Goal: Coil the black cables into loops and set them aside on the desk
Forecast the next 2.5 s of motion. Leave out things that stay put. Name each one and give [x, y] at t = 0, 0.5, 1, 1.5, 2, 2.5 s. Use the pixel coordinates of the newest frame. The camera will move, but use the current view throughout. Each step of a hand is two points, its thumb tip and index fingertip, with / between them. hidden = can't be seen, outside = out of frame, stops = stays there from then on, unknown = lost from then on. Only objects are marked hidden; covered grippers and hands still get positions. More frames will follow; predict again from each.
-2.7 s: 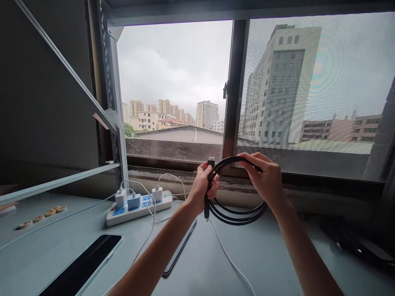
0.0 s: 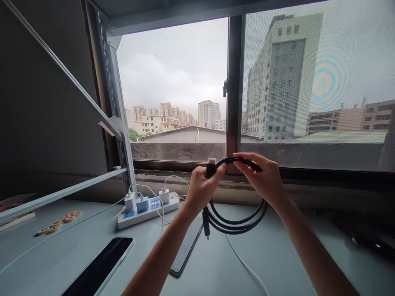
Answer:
black HDMI cable: [236, 196] [231, 169] [250, 165] [261, 165] [254, 178] [253, 219]
left hand: [227, 165]/[213, 188] [201, 156]/[203, 180] [224, 157]/[232, 189] [249, 184]/[235, 216] [251, 186]/[250, 210] [259, 224]/[271, 238]
right hand: [236, 162]/[234, 156] [250, 149]/[243, 147] [277, 149]/[291, 163] [294, 145]/[288, 134] [261, 165]/[261, 152] [260, 197]/[256, 190]

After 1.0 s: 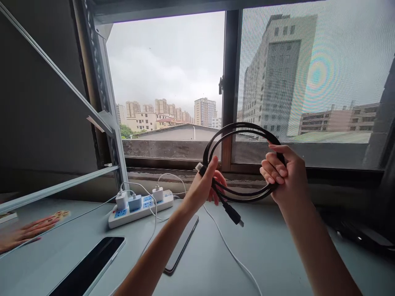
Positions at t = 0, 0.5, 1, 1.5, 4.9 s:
black HDMI cable: [243, 163] [253, 163] [247, 176] [245, 216] [245, 224]
left hand: [217, 155]/[225, 187] [241, 182]/[227, 213] [244, 184]/[242, 208] [251, 221]/[262, 235] [228, 220]/[222, 218]
right hand: [270, 147]/[283, 162] [286, 144]/[281, 132] [255, 163]/[255, 151] [253, 195]/[249, 188] [252, 213]/[255, 212]

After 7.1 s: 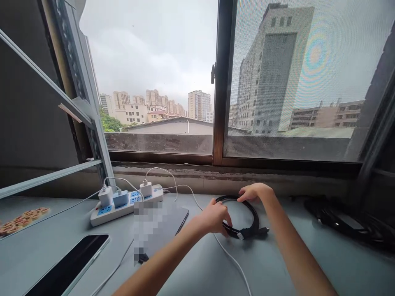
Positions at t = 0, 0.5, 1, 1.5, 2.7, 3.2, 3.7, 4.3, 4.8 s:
black HDMI cable: [238, 218] [240, 212] [238, 205] [238, 212] stops
black HDMI cable: hidden hidden hidden [344, 208] hidden hidden [276, 190] [246, 169] [223, 172]
left hand: [228, 238]/[234, 231] [230, 225]/[235, 227] [226, 217]/[231, 215] [228, 188]/[228, 191] [227, 184]/[225, 195] [247, 196]/[241, 203] [297, 238]/[296, 227] [236, 168]/[245, 196] [196, 144]/[199, 182]
right hand: [238, 200]/[240, 198] [236, 198]/[236, 189] [249, 187]/[251, 182] [300, 186]/[313, 187] unknown

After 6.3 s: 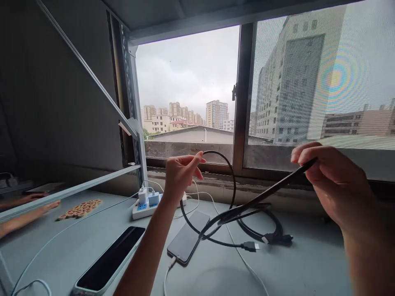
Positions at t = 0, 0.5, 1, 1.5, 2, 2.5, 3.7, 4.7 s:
black HDMI cable: [238, 207] [249, 178] [256, 207] [237, 188] [221, 179] [254, 182] [233, 178] [243, 177]
left hand: [204, 153]/[206, 164] [216, 153]/[217, 163] [238, 185]/[225, 188] [228, 163]/[210, 172] [198, 155]/[187, 165] [207, 155]/[193, 169] [234, 166]/[228, 158] [234, 180]/[229, 171]
right hand: [304, 164]/[295, 164] [304, 146]/[302, 139] [301, 147]/[300, 142] [265, 167]/[257, 158] [308, 175]/[308, 171] [324, 147]/[334, 147] [255, 178]/[243, 176] [265, 155]/[282, 179]

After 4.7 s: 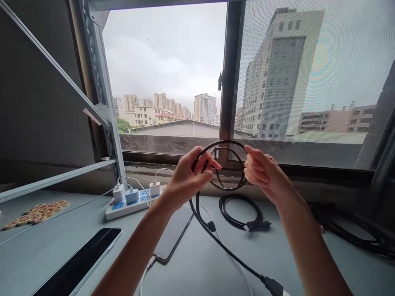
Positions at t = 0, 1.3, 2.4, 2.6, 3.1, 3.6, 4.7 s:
black HDMI cable: [223, 171] [237, 167] [232, 165] [226, 173] [226, 173] [259, 166] [232, 162]
left hand: [215, 174]/[209, 164] [201, 152]/[194, 167] [163, 134]/[156, 148] [152, 125]/[149, 144] [149, 121]/[146, 152] [202, 216]/[186, 217] [149, 126]/[151, 137]
right hand: [246, 147]/[263, 172] [262, 147]/[253, 148] [285, 144]/[283, 145] [266, 151]/[265, 154] [245, 170]/[254, 164] [286, 133]/[303, 147] [283, 137]/[281, 143]

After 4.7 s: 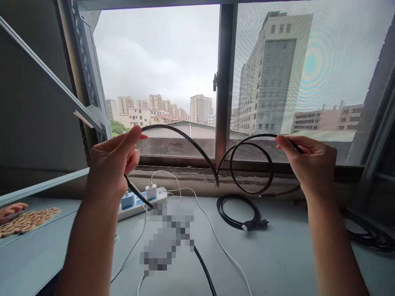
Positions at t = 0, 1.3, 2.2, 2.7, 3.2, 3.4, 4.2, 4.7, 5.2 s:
black HDMI cable: [228, 163] [215, 174] [225, 194] [235, 187] [226, 167] [229, 169] [239, 164] [222, 167] [222, 177]
left hand: [143, 128]/[146, 140] [139, 124]/[141, 135] [144, 134]/[139, 131] [137, 127]/[140, 131] [118, 121]/[128, 132] [141, 129]/[148, 134] [223, 162]/[199, 142] [198, 150]/[185, 176] [208, 165]/[192, 191]
right hand: [277, 137]/[276, 143] [249, 151]/[246, 154] [355, 154]/[333, 159] [281, 153]/[279, 159] [254, 149]/[254, 157] [251, 147]/[253, 157] [260, 151]/[264, 147] [229, 170]/[236, 139] [226, 189]/[222, 150]

